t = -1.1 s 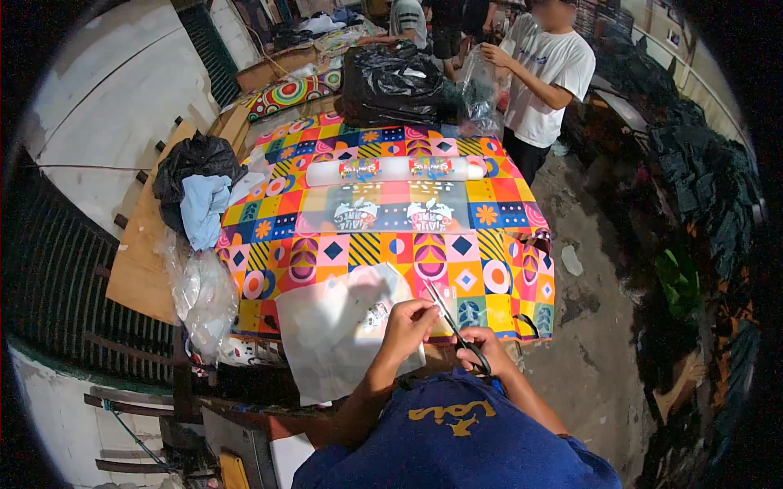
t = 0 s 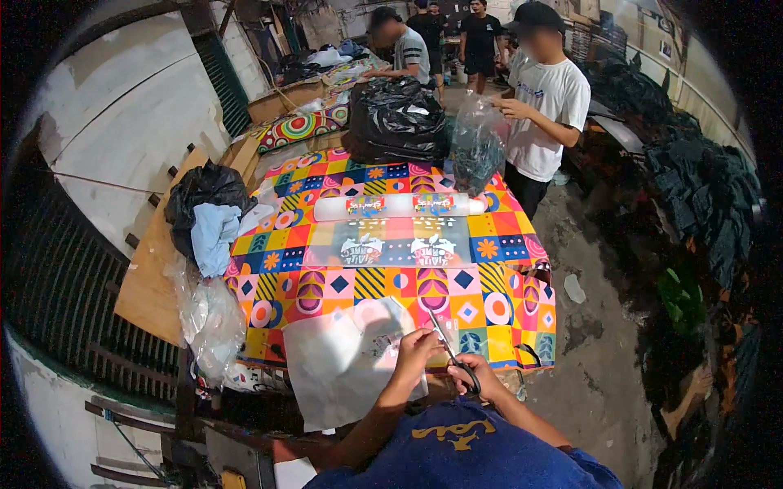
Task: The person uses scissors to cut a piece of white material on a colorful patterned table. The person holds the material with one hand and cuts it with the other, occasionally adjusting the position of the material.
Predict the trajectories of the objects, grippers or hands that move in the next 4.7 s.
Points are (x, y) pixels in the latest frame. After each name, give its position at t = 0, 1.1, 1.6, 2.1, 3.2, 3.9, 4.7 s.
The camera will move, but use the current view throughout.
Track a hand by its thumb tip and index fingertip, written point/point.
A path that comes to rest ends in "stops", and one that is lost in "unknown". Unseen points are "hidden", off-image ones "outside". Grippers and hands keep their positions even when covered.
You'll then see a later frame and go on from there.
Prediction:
black-handled scissors: (453, 357) (486, 358) (488, 356) (507, 352) (511, 358) (499, 329) (494, 325)
translucent film sheet with small labels: (443, 337) (443, 337) (443, 337) (443, 337) (438, 340) (448, 302) (432, 295)
small printed label cutout: (438, 337) (397, 357) (383, 348) (384, 345) hidden hidden hidden
left hand: (434, 333)/(438, 335) (400, 353)/(404, 356) (376, 353)/(376, 350) (376, 346)/(374, 349) (437, 333)/(438, 318) (437, 320)/(430, 300) (425, 316)/(419, 298)
right hand: (450, 370)/(450, 370) (475, 362)/(479, 347) (481, 355)/(483, 345) (504, 357)/(505, 355) (505, 364)/(504, 361) (492, 336)/(491, 333) (482, 333)/(483, 326)

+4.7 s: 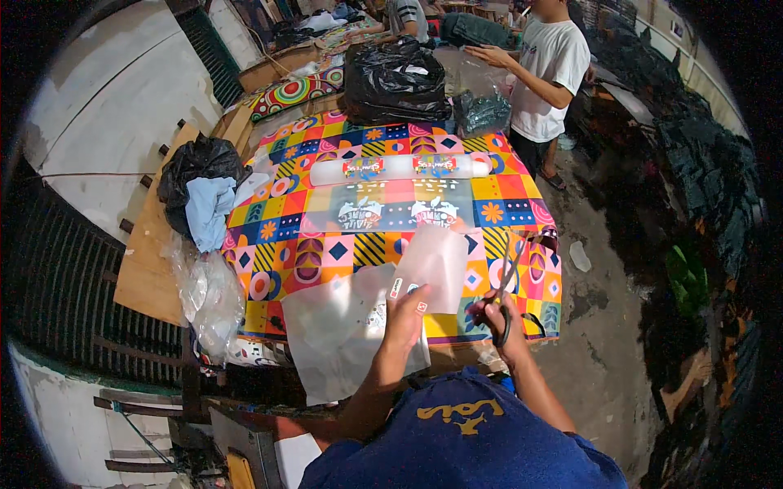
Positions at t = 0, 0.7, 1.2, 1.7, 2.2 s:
black-handled scissors: (499, 297) (454, 326) stops
left hand: (426, 287)/(419, 267) (428, 283)/(421, 276) stops
right hand: (487, 306)/(487, 297) (447, 349)/(445, 337) stops

